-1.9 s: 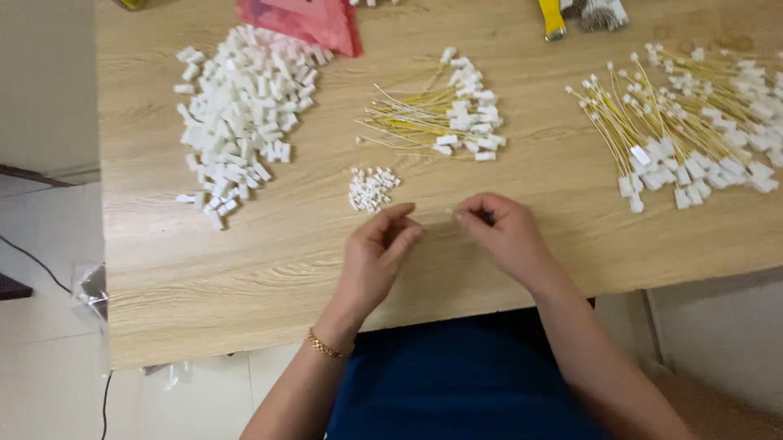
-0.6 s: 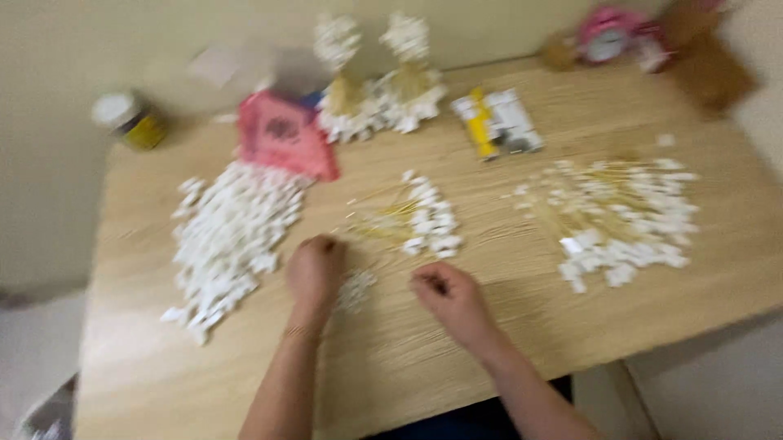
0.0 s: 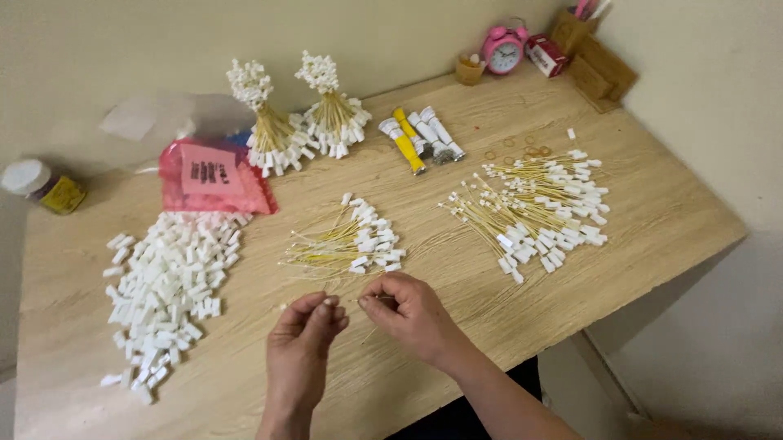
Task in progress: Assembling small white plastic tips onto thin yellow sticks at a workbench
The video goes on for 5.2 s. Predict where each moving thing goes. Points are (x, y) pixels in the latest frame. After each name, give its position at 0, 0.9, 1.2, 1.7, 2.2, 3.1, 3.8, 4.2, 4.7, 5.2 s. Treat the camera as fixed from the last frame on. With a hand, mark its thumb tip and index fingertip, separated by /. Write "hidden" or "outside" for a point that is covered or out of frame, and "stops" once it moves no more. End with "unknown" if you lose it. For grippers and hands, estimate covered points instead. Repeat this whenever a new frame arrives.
thin yellow and white wire with white connector: (374, 297) (274, 380) (274, 384) (274, 377) (247, 382) (267, 376) (342, 334) (361, 320) (327, 352) (327, 352)
thin yellow and white wire with white connector: hidden hidden hidden hidden hidden hidden hidden hidden (335, 269) (370, 286)
small white plastic tip: (328, 302) (341, 317) (342, 319) (339, 316) (328, 317) (337, 323) (345, 327) stops
left hand: (328, 306)/(325, 298) (343, 321)/(343, 308) (343, 324)/(343, 311) (338, 322)/(338, 310) (330, 322)/(331, 308) (338, 327)/(340, 314) (326, 310)/(325, 301) (348, 270)/(341, 266) (339, 272)/(338, 270) (332, 316)/(338, 318)
right hand: (364, 301)/(366, 307) (353, 318)/(359, 323) (351, 322)/(359, 328) (342, 317)/(337, 319) (348, 325)/(347, 326) (342, 323)/(356, 334) (361, 327)/(362, 322) (365, 322)/(367, 319) (372, 303)/(374, 287) (404, 264)/(400, 261)

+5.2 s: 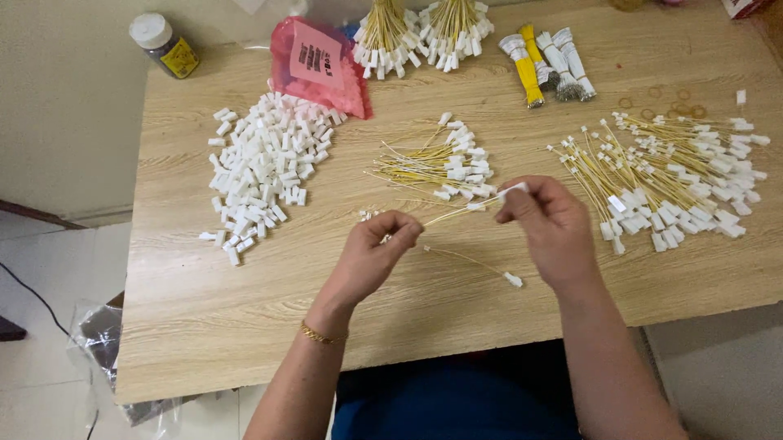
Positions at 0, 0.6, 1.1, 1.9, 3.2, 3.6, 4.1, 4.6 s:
thin yellow and white wire with white connector: (465, 209) (445, 252) (460, 244) (460, 230) (459, 236) (460, 236) (458, 237) (440, 226)
small white plastic tip: hidden hidden hidden (382, 209) (420, 230) (422, 231) (425, 234) (415, 226)
left hand: (418, 230)/(422, 233) (426, 255)/(425, 261) (375, 220)/(370, 213) (377, 202)/(378, 196) (412, 231)/(419, 223) (413, 231)/(420, 224) (416, 235)/(425, 228) (409, 229)/(415, 220)
right hand: (510, 195)/(504, 191) (438, 253)/(435, 258) (449, 244)/(450, 245) (451, 231)/(452, 227) (440, 230)/(442, 242) (441, 231)/(447, 245) (446, 232)/(451, 243) (446, 223)/(435, 227)

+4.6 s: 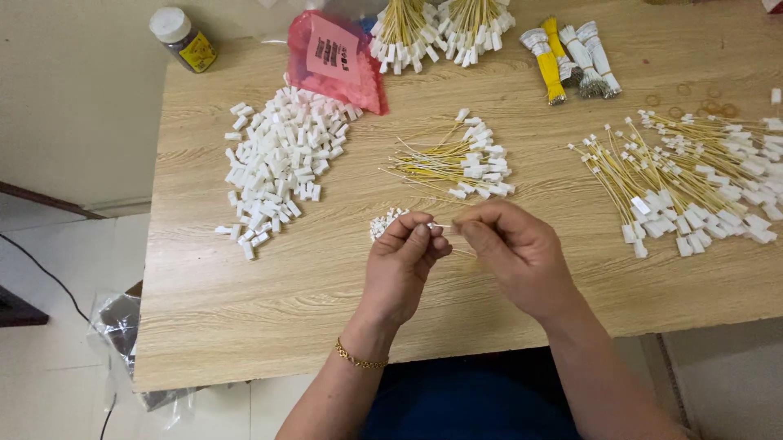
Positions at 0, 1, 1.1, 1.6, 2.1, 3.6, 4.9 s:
thin yellow and white wire with white connector: (458, 226) (472, 236) (472, 236) (473, 235) (472, 235) hidden (481, 243)
thin yellow and white wire with white connector: (456, 202) (456, 202) (456, 202) (456, 202) (456, 202) (456, 199) (455, 267)
small white plastic tip: (431, 225) (435, 232) (435, 232) (437, 231) (435, 232) hidden (438, 247)
left hand: (425, 228)/(430, 219) (429, 234)/(432, 228) (429, 234)/(433, 228) (429, 233)/(435, 227) (431, 235)/(434, 228) (430, 241)/(432, 227) (437, 271)/(436, 276)
right hand: (465, 223)/(453, 227) (452, 233)/(459, 243) (453, 232)/(460, 242) (452, 230)/(459, 244) (454, 232)/(460, 246) (489, 217)/(493, 206) (446, 274)/(440, 268)

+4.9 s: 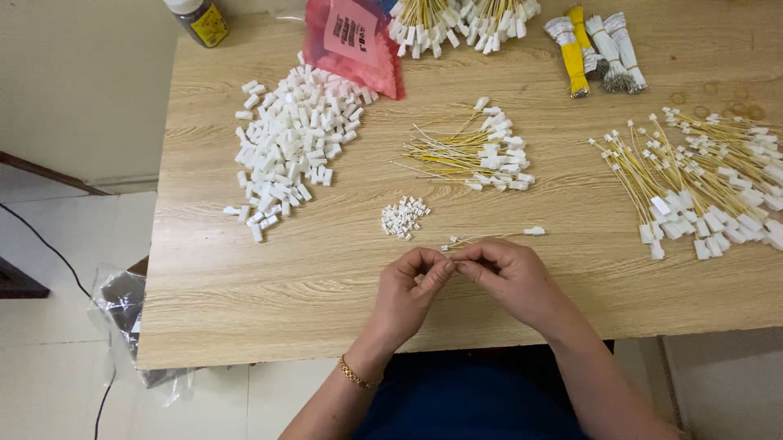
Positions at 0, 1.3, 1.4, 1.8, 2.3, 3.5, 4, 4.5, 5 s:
thin yellow and white wire with white connector: (470, 259) (481, 247) (479, 243) (487, 246) (485, 249) (473, 250) (470, 251) (479, 249) (479, 249)
left hand: (451, 262)/(450, 267) (416, 236)/(408, 235) (421, 237)/(417, 235) (430, 231)/(439, 227) (437, 234)/(450, 232) stops
right hand: (461, 266)/(454, 260) (462, 248)/(461, 244) (463, 242)/(461, 238) (467, 244)/(467, 240) (468, 247)/(470, 250) (456, 249)/(452, 247) (461, 254)/(461, 253) (468, 244)/(471, 251) (466, 244)/(474, 253)

